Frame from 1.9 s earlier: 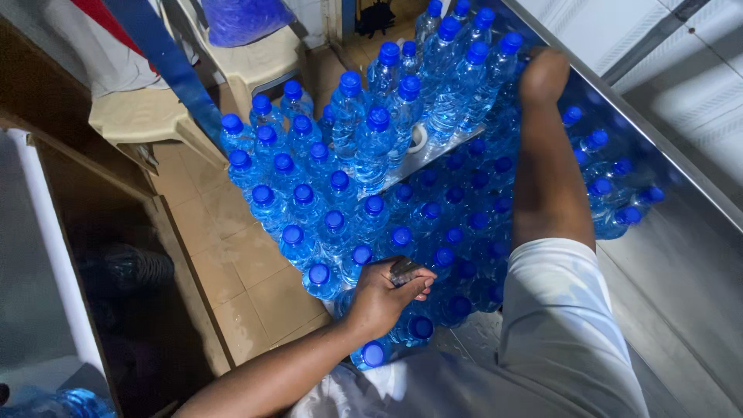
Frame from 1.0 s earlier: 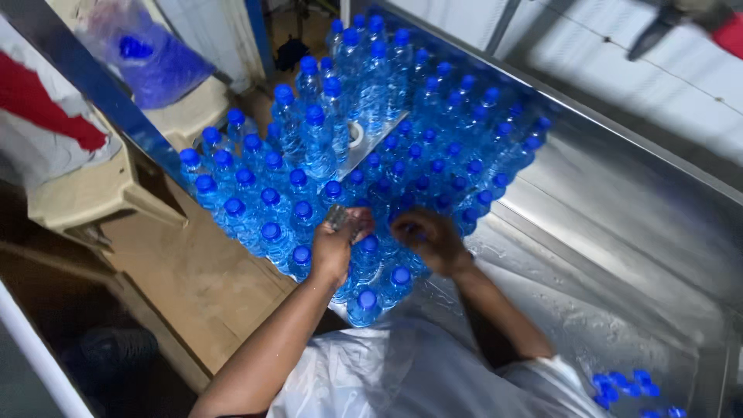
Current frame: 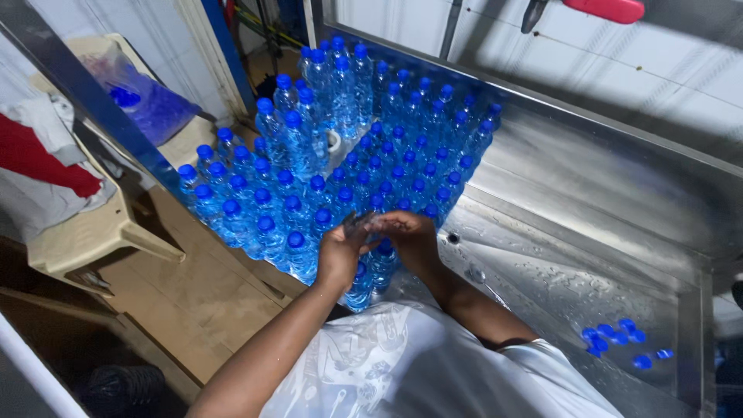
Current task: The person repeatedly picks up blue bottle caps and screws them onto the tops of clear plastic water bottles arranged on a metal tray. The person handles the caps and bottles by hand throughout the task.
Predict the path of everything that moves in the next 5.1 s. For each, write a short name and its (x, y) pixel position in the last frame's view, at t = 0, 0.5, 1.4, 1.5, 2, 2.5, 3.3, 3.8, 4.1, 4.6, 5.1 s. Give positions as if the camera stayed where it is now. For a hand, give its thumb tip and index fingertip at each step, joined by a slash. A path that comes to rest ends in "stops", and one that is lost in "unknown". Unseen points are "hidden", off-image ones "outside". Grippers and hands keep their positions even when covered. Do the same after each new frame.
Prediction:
bundle of clear plastic cap seals: (356, 225) (380, 225) (371, 218) (366, 217) (377, 225) (370, 225) (352, 214) stops
left hand: (371, 228)/(377, 220) (388, 230)/(398, 234) (378, 218)/(386, 214) (372, 218)/(381, 214) (390, 226)/(390, 219) (384, 223)/(384, 221) (365, 214)/(357, 204) (362, 211)/(356, 202) (370, 212)/(363, 205) (367, 219)/(362, 212) (366, 212)/(362, 206)
right hand: (375, 228)/(376, 220) (401, 231)/(407, 229) (423, 201)/(423, 198) (432, 216)/(422, 201) (397, 222)/(400, 218) (402, 231)/(396, 220) (395, 197)/(400, 202) (411, 222)/(393, 209) (391, 208)/(389, 195) (374, 212)/(377, 208) (390, 189)/(388, 186)

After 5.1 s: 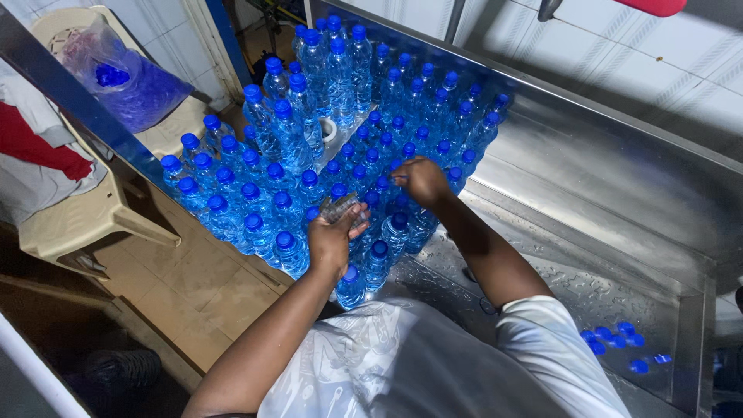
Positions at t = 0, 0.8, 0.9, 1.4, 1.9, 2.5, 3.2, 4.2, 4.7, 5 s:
bundle of clear plastic cap seals: (344, 211) (330, 209) (328, 210) (319, 212) (315, 208) (312, 211) (312, 207) (301, 217) (291, 213) (294, 210)
left hand: (360, 210)/(357, 204) (343, 209)/(340, 201) (343, 206)/(338, 198) (337, 211)/(329, 205) (336, 207)/(331, 201) (322, 206)/(324, 202) (327, 206)/(317, 201) (321, 210)/(310, 209) (306, 208)/(281, 208) (309, 203)/(302, 202)
right hand: (387, 185)/(385, 182) (362, 191)/(357, 168) (344, 215)/(342, 194) (336, 204)/(338, 201) (368, 177)/(355, 166) (353, 168)/(343, 157) (322, 206)/(320, 196) (323, 169)/(320, 163) (330, 186)/(303, 174) (315, 174)/(308, 144)

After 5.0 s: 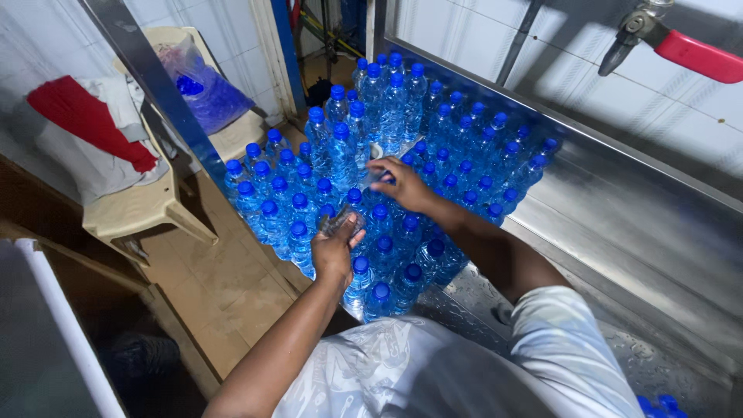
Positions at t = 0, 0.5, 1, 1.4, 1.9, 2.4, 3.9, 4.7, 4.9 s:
left hand: (354, 219)/(347, 217) (364, 219)/(344, 216) (363, 227)/(357, 221) (359, 226)/(351, 222) (361, 224)/(350, 221) (359, 226)/(353, 223) (364, 225)/(360, 224) stops
right hand: (363, 192)/(360, 164) (369, 212)/(367, 205) (393, 199)/(384, 198) (392, 179)/(389, 173) (392, 172)/(392, 172) (391, 177)/(388, 168) (371, 223)/(372, 216) (392, 157)/(395, 144) (399, 152)/(399, 143)

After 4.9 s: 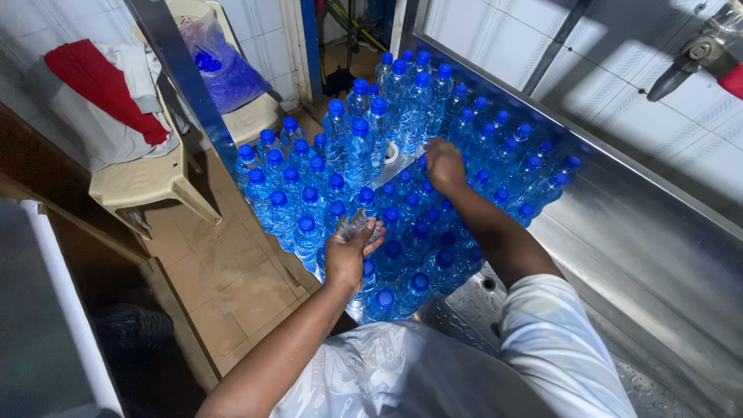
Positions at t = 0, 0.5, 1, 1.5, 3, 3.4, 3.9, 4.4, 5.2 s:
bundle of clear plastic cap seals: (358, 228) (376, 215) (377, 217) (378, 222) (376, 216) (375, 217) (378, 221) stops
left hand: (374, 225)/(373, 222) (395, 212)/(393, 207) (400, 219)/(394, 216) (401, 221)/(399, 219) (386, 209)/(393, 210) (394, 213)/(393, 213) (399, 220)/(396, 224) (401, 217)/(400, 221) (405, 215)/(400, 211)
right hand: (417, 155)/(419, 146) (393, 216)/(388, 195) (399, 214)/(398, 207) (409, 224)/(403, 222) (411, 153)/(422, 135) (391, 219)/(391, 209) (410, 230)/(402, 224) (459, 157)/(459, 151) (411, 226)/(410, 200)

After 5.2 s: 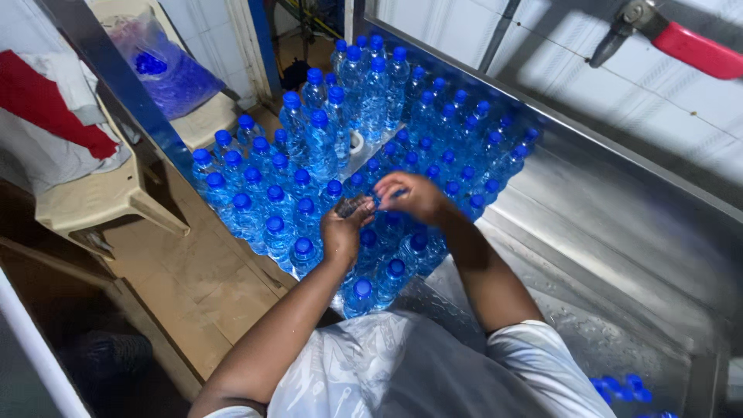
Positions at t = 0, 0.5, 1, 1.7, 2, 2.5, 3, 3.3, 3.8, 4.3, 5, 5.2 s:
left hand: (375, 204)/(369, 201) (371, 202)/(369, 199) (373, 205)/(371, 202) (375, 209)/(373, 204) (374, 206)/(373, 204) (364, 205)/(369, 199) (376, 207)/(371, 203) (382, 213)/(377, 207) (378, 219)/(376, 212) (376, 211)/(372, 206) (365, 203)/(365, 199) (369, 204)/(369, 199)
right hand: (382, 214)/(378, 188) (380, 205)/(376, 198) (380, 199)/(379, 198) (432, 153)/(430, 146) (448, 144)/(445, 148) (447, 143)/(446, 143) (390, 210)/(389, 191) (384, 207)/(383, 202) (392, 211)/(393, 209) (467, 168)/(469, 156) (451, 180)/(460, 164) (437, 177)/(442, 167)

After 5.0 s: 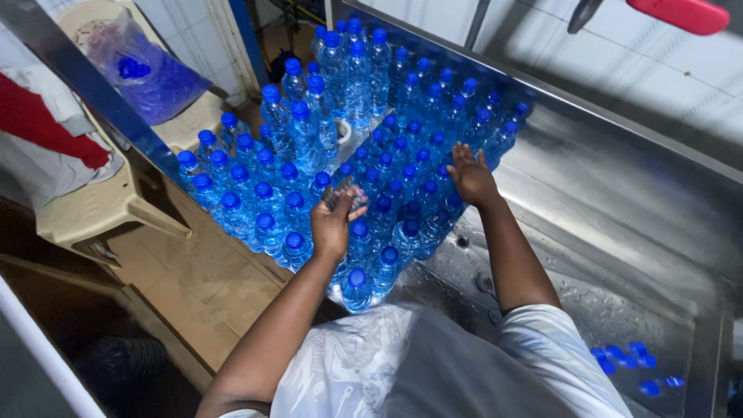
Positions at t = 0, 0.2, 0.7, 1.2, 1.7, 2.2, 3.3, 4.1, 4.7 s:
bundle of clear plastic cap seals: (345, 197) (345, 200) (349, 202) (355, 209) (349, 203) (347, 202) (349, 200) (356, 207) (349, 204)
left hand: (353, 194)/(353, 190) (358, 195)/(357, 190) (369, 203)/(365, 196) (373, 210)/(373, 204) (370, 204)/(366, 195) (365, 199)/(363, 193) (363, 197)/(361, 193) (371, 210)/(371, 203) (368, 200)/(363, 194)
right hand: (440, 164)/(449, 146) (425, 162)/(430, 151) (373, 198)/(372, 193) (388, 215)/(377, 213) (471, 163)/(476, 156) (484, 153)/(480, 151) (454, 176)/(460, 165) (389, 226)/(373, 210) (464, 171)/(472, 166)

